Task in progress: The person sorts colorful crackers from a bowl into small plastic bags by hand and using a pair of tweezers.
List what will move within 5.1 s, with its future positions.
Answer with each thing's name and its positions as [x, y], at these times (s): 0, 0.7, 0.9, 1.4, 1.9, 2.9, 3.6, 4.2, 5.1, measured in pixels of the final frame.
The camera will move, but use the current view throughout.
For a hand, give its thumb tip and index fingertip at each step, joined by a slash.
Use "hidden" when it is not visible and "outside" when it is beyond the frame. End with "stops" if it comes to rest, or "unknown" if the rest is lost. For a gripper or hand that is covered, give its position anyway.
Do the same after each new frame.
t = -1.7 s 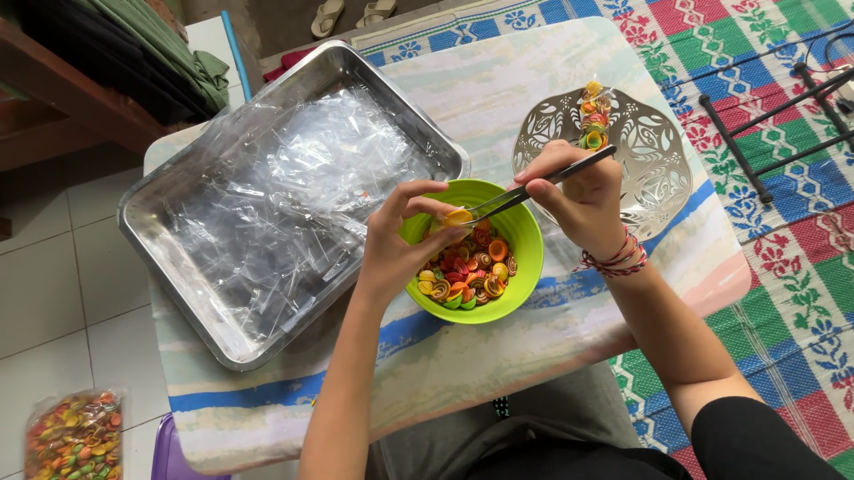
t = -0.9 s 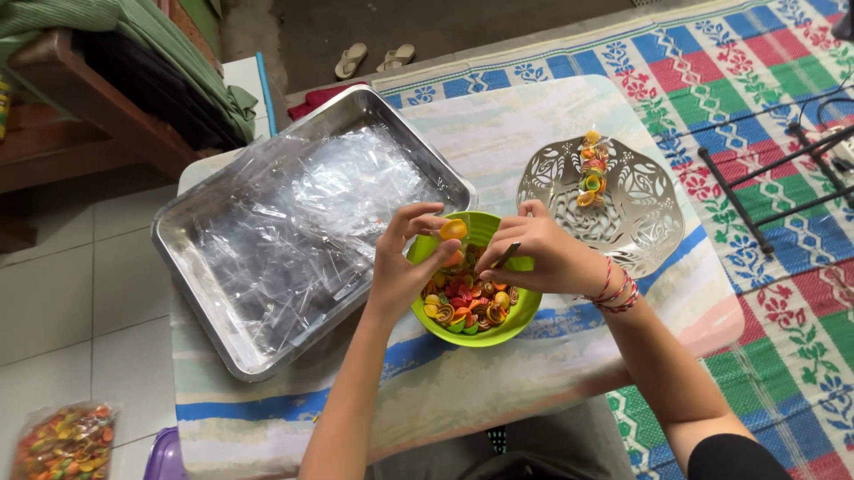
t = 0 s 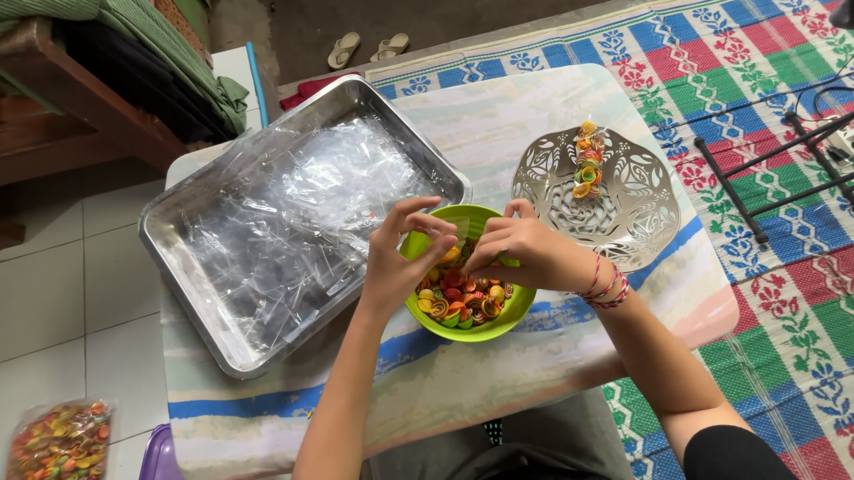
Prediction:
metal tweezers: [496, 260] [535, 202] [529, 201] [531, 199] [531, 205] [509, 231] [505, 230] [515, 214] [529, 262]
left hand: [456, 242]/[440, 196] [461, 252]/[444, 201] [462, 253]/[449, 206] [468, 256]/[458, 212] [467, 253]/[465, 237] [458, 238]/[461, 208] [463, 244]/[464, 214] [463, 242]/[464, 212] [463, 252]/[463, 223]
right hand: [470, 276]/[475, 276] [530, 191]/[524, 194] [525, 191]/[517, 195] [527, 187]/[519, 191] [531, 192]/[522, 196] [485, 247]/[492, 249] [482, 249]/[485, 246] [492, 218]/[490, 221] [524, 267]/[512, 268]

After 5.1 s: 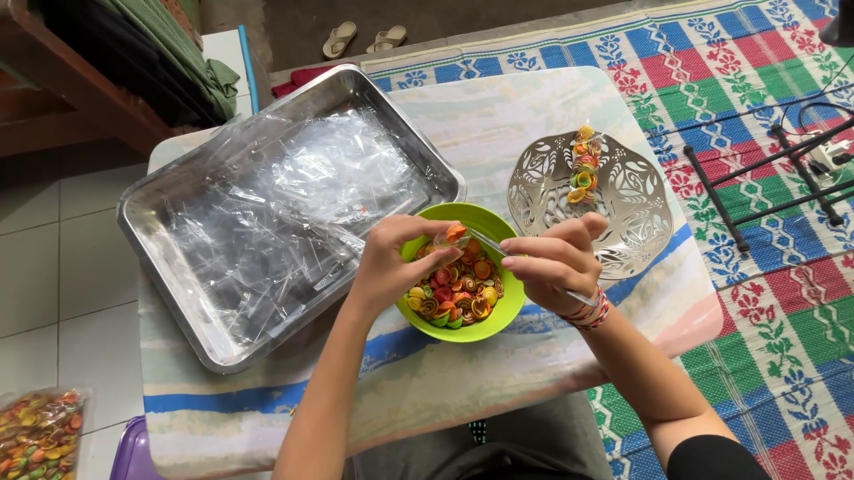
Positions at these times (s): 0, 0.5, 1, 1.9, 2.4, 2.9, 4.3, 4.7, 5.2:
metal tweezers: [523, 264] [534, 240] [492, 232] [560, 218] [537, 228] [547, 217] [498, 223] [491, 230] [488, 236]
red swirl cracker: hidden hidden hidden [480, 215] [464, 225] [463, 237] hidden hidden hidden
left hand: [456, 251]/[457, 222] [455, 245]/[459, 223] [449, 230]/[452, 222] [455, 248]/[456, 226] [458, 251]/[459, 225] [459, 248]/[459, 228] [447, 233]/[450, 222] stops
right hand: [517, 268]/[505, 269] [553, 256]/[535, 242] [471, 235]/[475, 234] [556, 211]/[545, 210] [532, 232]/[520, 228] [552, 214]/[534, 212] [481, 225]/[478, 220] [475, 237]/[475, 232] [473, 243]/[471, 238]

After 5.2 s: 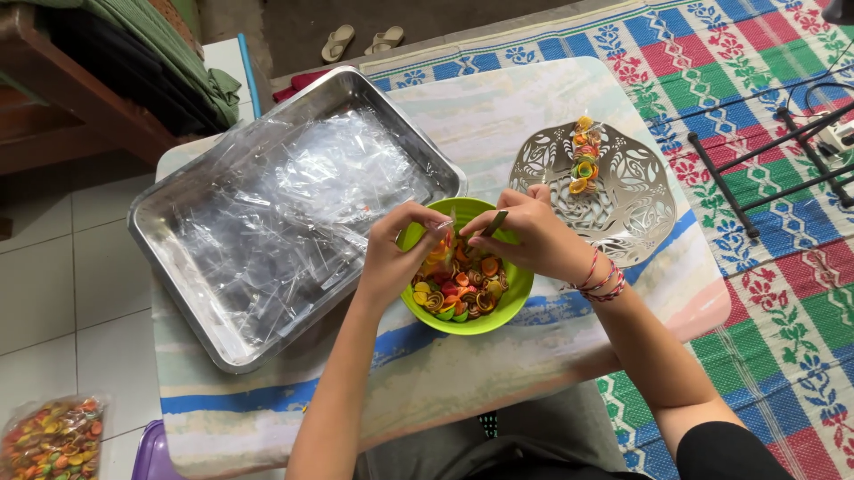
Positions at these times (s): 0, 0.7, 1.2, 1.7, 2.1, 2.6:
metal tweezers: [488, 231] [542, 188] [534, 201] [534, 206] [530, 201] [499, 240]
orange cracker: hidden [478, 211] [466, 230] [460, 240] [457, 244] hidden
left hand: [448, 229]/[450, 218] [458, 245]/[446, 202] [463, 255]/[453, 207] [461, 256]/[451, 207] [464, 253]/[460, 221] [437, 215]/[433, 212]
right hand: [473, 239]/[472, 234] [545, 174]/[533, 180] [533, 193]/[519, 204] [536, 198]/[518, 206] [530, 190]/[518, 200] [477, 260]/[475, 252]

